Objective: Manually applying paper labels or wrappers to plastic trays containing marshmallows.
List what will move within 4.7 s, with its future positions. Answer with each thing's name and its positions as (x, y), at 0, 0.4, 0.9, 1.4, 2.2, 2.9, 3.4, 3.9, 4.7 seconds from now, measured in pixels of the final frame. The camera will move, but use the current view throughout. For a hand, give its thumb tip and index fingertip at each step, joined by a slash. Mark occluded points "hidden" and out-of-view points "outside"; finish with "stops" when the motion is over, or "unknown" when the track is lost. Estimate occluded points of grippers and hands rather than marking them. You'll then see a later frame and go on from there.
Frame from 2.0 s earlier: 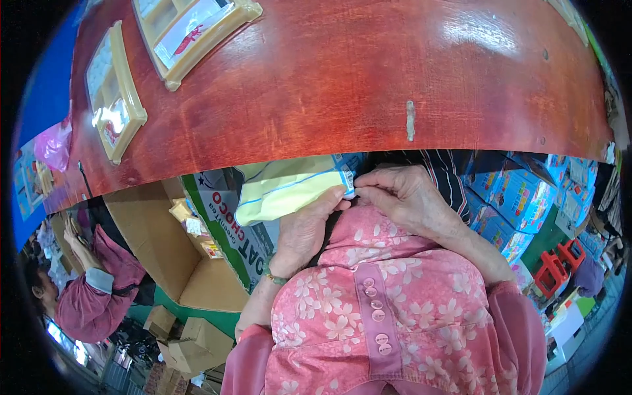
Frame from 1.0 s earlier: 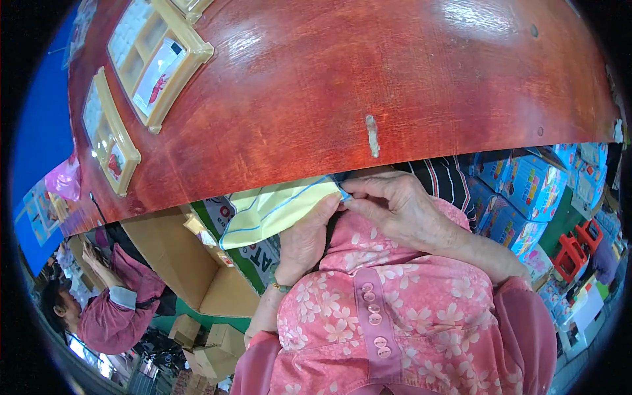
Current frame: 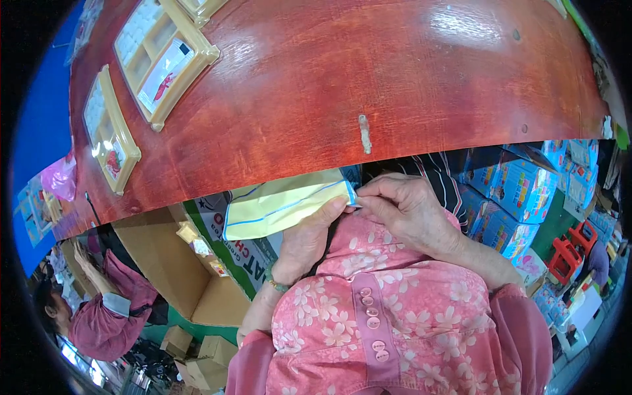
yellow label backing sheet: (286, 202) (291, 203) (296, 203) (294, 203) (297, 203) (295, 204) (294, 201) (276, 204) (270, 188)
blue printed label strip: hidden hidden hidden hidden hidden hidden hidden (375, 173) (507, 160)
left hand: (339, 200)/(340, 186) (344, 199)/(350, 190) (349, 197)/(356, 192) (347, 195)/(352, 189) (348, 201)/(351, 192) (348, 202)/(352, 195) (342, 201)/(346, 195) (288, 210)/(290, 201) (284, 195)/(289, 194)
right hand: (365, 202)/(359, 196) (369, 201)/(364, 194) (374, 197)/(368, 191) (375, 199)/(371, 197) (376, 211)/(371, 206) (377, 209)/(372, 203) (366, 205)/(364, 201) (402, 184)/(397, 182) (560, 192)/(555, 188)

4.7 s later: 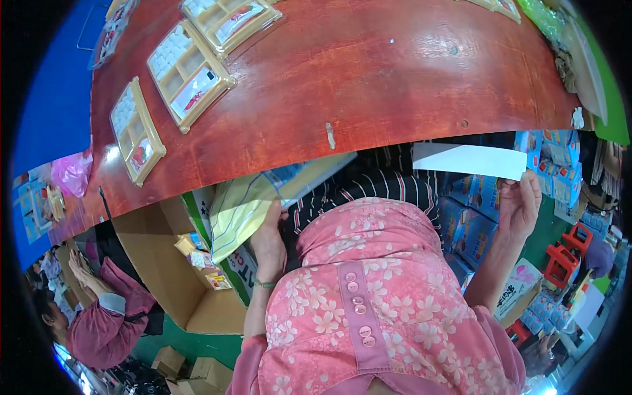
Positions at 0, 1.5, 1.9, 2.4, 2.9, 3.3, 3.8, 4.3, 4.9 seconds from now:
yellow label backing sheet: (265, 197) (225, 198) stops
blue printed label strip: (470, 160) (261, 258) (214, 282) (184, 213) (133, 147) (136, 137) (124, 144) (135, 136) (140, 137)
left hand: (277, 203)/(281, 203) (267, 284)/(267, 291) (150, 333)/(168, 323) (130, 246)/(147, 246) (111, 170)/(116, 170) (116, 156)/(120, 160) (103, 155)/(107, 158) (115, 149)/(117, 148) (125, 144)/(124, 151)
right hand: (525, 181)/(520, 178) (286, 309)/(304, 290) (292, 210)/(274, 153) (252, 159)/(254, 147) (153, 115)/(164, 110) (158, 103)/(168, 98) (143, 116)/(153, 110) (158, 107)/(170, 102) (162, 108)/(169, 106)

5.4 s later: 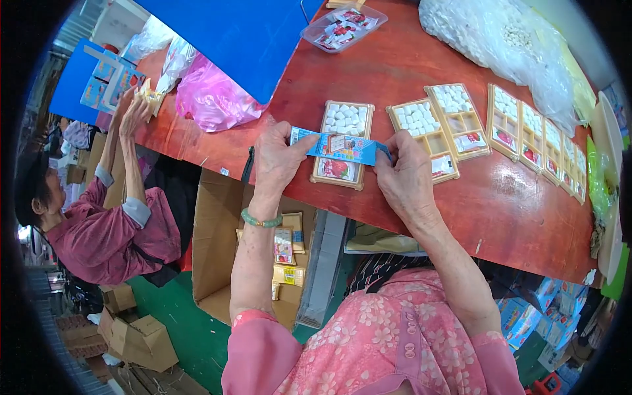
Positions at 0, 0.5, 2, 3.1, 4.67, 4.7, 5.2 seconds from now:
blue printed label strip: (341, 147) (342, 146) (319, 204) (335, 230) (376, 248) (377, 250) (398, 313)
beige marshmallow tray: (343, 145) (343, 145) (319, 196) (339, 208) (392, 218) (395, 221) (412, 325)
left hand: (314, 137)/(296, 148) (321, 136)/(299, 146) (299, 203)/(293, 203) (326, 223)/(306, 214) (360, 231)/(343, 231) (355, 232)/(340, 232) (381, 294)/(385, 278)
right hand: (382, 150)/(388, 152) (380, 148)/(389, 148) (368, 195)/(375, 190) (418, 223)/(409, 222) (415, 236)/(406, 221) (420, 239)/(410, 226) (436, 308)/(424, 302)

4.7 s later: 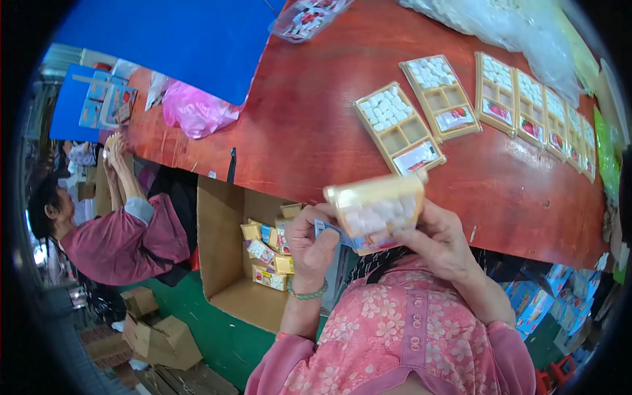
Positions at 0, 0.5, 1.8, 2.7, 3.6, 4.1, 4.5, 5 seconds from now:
blue printed label strip: (367, 239) (393, 307) (420, 312) (407, 303) (254, 256) stops
beige marshmallow tray: (377, 210) (402, 329) (424, 336) (417, 314) (253, 250) stops
beige marshmallow tray: (399, 131) (399, 131) (399, 131) (399, 131) (390, 138) (385, 167) stops
left hand: (330, 226)/(319, 226) (360, 288)/(363, 271) (398, 309)/(430, 265) (391, 306)/(428, 269) (253, 269)/(254, 267) (340, 241)/(335, 231) (352, 239)/(341, 222) (328, 261)/(332, 242)
right hand: (397, 230)/(387, 216) (417, 304)/(406, 296) (421, 305)/(416, 308) (411, 319)/(398, 315) (399, 218)/(404, 171) (424, 253)/(422, 224) (455, 252)/(458, 243) (408, 253)/(416, 223)

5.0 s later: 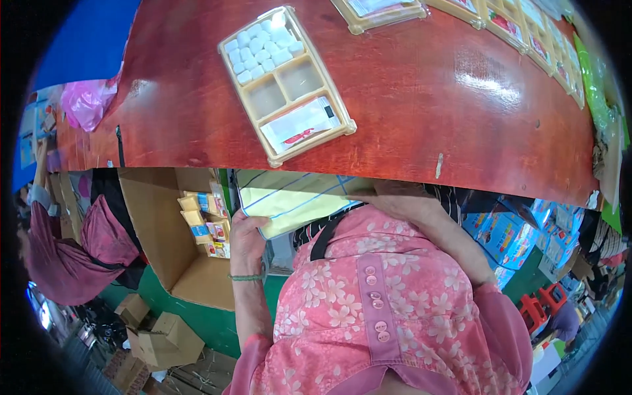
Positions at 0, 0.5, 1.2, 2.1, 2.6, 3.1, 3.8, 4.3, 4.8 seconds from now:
yellow label backing sheet: (296, 197) (320, 188) (302, 193) (302, 187) (306, 195) (300, 201) (291, 206) (288, 208) (281, 205)
left hand: (263, 221)/(265, 197) (289, 196)/(289, 176) (219, 224)/(245, 181) (303, 175)/(304, 161) (317, 196)/(309, 175) (322, 206)/(323, 188) (323, 213)/(321, 195) (325, 213)/(320, 194) (311, 210)/(307, 183)
right hand: (358, 195)/(362, 155) (356, 199)/(357, 161) (358, 193)/(354, 168) (364, 190)/(358, 168) (348, 203)/(343, 188) (351, 213)/(343, 198) (358, 216)/(360, 216) (360, 215)/(362, 213) (469, 173)/(461, 151)

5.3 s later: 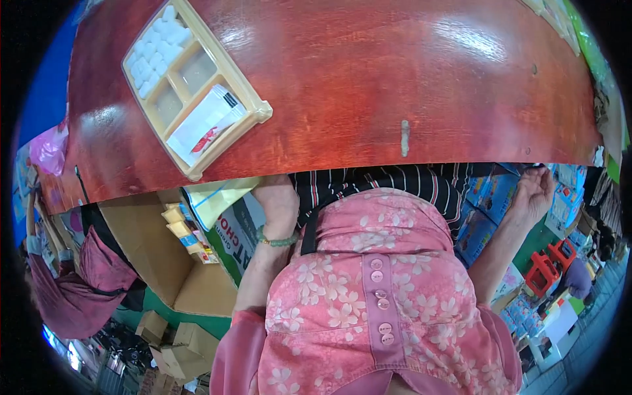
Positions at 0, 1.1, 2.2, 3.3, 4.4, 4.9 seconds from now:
yellow label backing sheet: (219, 197) (217, 231) (217, 231) (217, 231) (217, 231) hidden
blue printed label strip: (528, 166) (528, 246) (265, 265) (194, 97) (215, 79) (213, 81)
left hand: (282, 167)/(281, 155) (372, 329)/(372, 285) (198, 314)/(211, 298) (159, 129)/(159, 148) (178, 116)/(169, 144) (186, 111)/(166, 147)
right hand: (549, 177)/(548, 169) (538, 268)/(544, 268) (376, 214)/(384, 205) (270, 38)/(297, 39) (293, 22)/(312, 27) (294, 23)/(315, 25)

